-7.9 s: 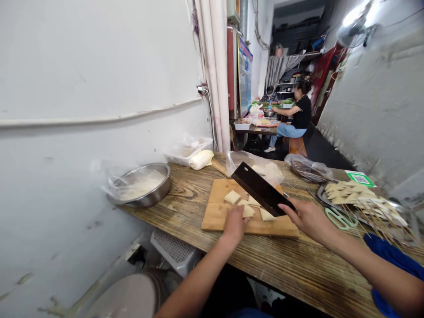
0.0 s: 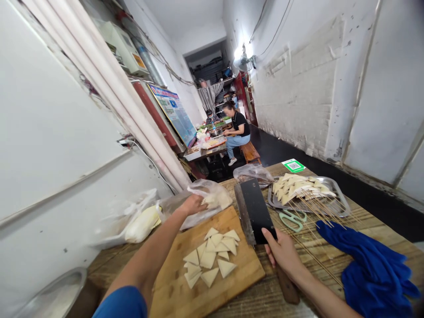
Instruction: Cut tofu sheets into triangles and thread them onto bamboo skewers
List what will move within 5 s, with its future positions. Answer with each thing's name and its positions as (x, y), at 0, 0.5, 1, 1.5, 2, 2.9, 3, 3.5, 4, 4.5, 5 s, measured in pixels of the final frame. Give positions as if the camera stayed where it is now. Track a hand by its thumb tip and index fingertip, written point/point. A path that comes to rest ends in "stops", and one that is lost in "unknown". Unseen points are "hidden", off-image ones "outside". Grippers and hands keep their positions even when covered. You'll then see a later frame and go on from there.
black cleaver with wooden handle: (258, 221) (258, 224) (254, 226) (227, 277) (208, 286) (187, 296) (183, 300) (177, 303) (178, 301) (188, 290) (185, 282)
stack of long tofu sheets: hidden (147, 234) (173, 267) (175, 266) (168, 264) (162, 313) (163, 313) outside stops
right hand: (263, 229)/(266, 241) (261, 232)/(266, 243) (258, 236)/(265, 245) (238, 281)/(250, 289) (213, 284)/(225, 294) (197, 298)/(210, 292) (192, 301)/(206, 293) (186, 303)/(202, 292) (187, 300)/(199, 292) (197, 289)/(210, 283) (194, 284)/(209, 281)

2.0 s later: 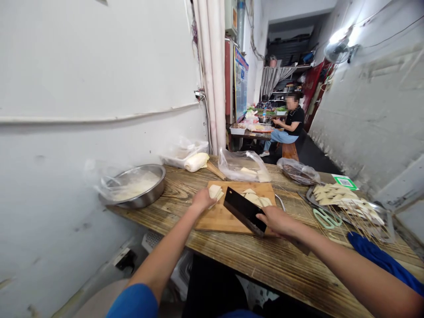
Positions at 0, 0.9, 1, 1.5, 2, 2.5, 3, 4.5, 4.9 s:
black cleaver with wooden handle: (252, 216) (238, 212) (235, 212) (230, 212) (229, 212) (235, 211) (239, 205) (231, 221) (230, 220)
stack of long tofu sheets: (215, 193) (214, 213) (214, 214) (215, 218) stops
left hand: (215, 199)/(210, 194) (216, 233)/(219, 216) (215, 231)/(219, 217) (214, 229)/(219, 219) (217, 230)/(217, 218) (214, 228)/(218, 218) (210, 228)/(219, 217) (211, 224)/(214, 219) (210, 225)/(214, 221)
right hand: (256, 216)/(264, 226) (248, 215)/(252, 219) (245, 215)/(249, 218) (239, 214)/(246, 217) (237, 214)/(242, 216) (244, 213)/(250, 216) (248, 208)/(254, 213) (240, 223)/(244, 229) (239, 223)/(243, 228)

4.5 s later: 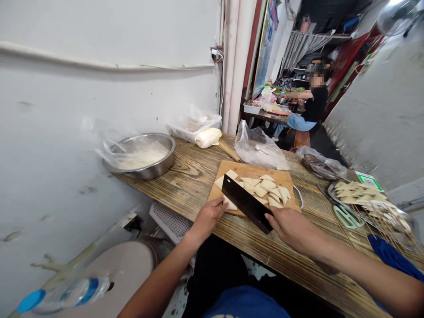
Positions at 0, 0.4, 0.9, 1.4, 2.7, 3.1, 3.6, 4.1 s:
black cleaver with wooden handle: (254, 209) (253, 209) (251, 209) (251, 209) (280, 199) (295, 203) (280, 201) (268, 208)
stack of long tofu sheets: (230, 203) (230, 202) (229, 202) (229, 203) (241, 208) (257, 202) hidden hidden
small square tofu piece: (238, 190) (238, 190) (238, 190) (238, 190) (238, 190) (238, 190) (240, 204) (238, 203)
left hand: (228, 208)/(230, 203) (227, 209)/(231, 205) (226, 209)/(231, 206) (226, 209)/(231, 205) (242, 211)/(239, 206) (253, 201)/(259, 190) (237, 212)/(241, 191) (236, 211)/(234, 195)
right hand: (266, 214)/(269, 220) (265, 214)/(266, 219) (264, 214)/(267, 220) (264, 214)/(267, 219) (294, 208)/(293, 211) (309, 211)/(306, 213) (294, 211)/(291, 214) (282, 215)/(283, 221)

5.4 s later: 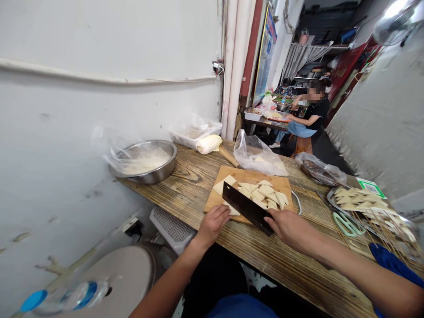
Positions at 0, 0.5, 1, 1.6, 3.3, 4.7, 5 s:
black cleaver with wooden handle: (254, 213) (254, 213) (253, 212) (251, 214) (274, 198) (261, 205) (246, 209)
rectangular tofu strip: (224, 185) (224, 185) (224, 185) (224, 185) (224, 185) (223, 201) (221, 204)
left hand: (229, 219)/(234, 211) (229, 218)/(234, 212) (229, 218)/(234, 212) (229, 218)/(234, 211) (234, 223)/(238, 214) (222, 213)/(222, 205) (220, 213)/(222, 204)
right hand: (266, 218)/(269, 223) (266, 217)/(269, 223) (266, 217)/(269, 223) (262, 219)/(267, 225) (285, 205)/(284, 213) (274, 211)/(275, 216) (256, 213)/(259, 217)

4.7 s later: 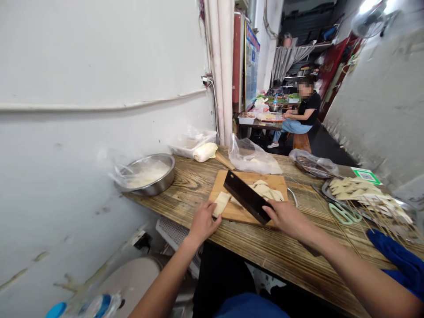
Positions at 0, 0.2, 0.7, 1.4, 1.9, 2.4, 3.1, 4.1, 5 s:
black cleaver with wooden handle: (253, 202) (240, 207) (234, 206) (276, 206) (285, 207) (316, 205) (302, 208) (264, 212) (249, 206)
left hand: (220, 214)/(219, 207) (218, 215)/(219, 206) (216, 216)/(220, 207) (219, 201)/(223, 196) (237, 213)/(238, 212) (241, 204)/(246, 201) (223, 206)/(235, 192) (232, 212)/(231, 202) (226, 218)/(225, 207)
right hand: (265, 206)/(267, 211) (249, 210)/(253, 214) (244, 210)/(249, 214) (287, 211)/(291, 222) (297, 214)/(302, 226) (326, 216)/(333, 231) (313, 221)/(317, 233) (275, 219)/(281, 231) (260, 210)/(265, 216)

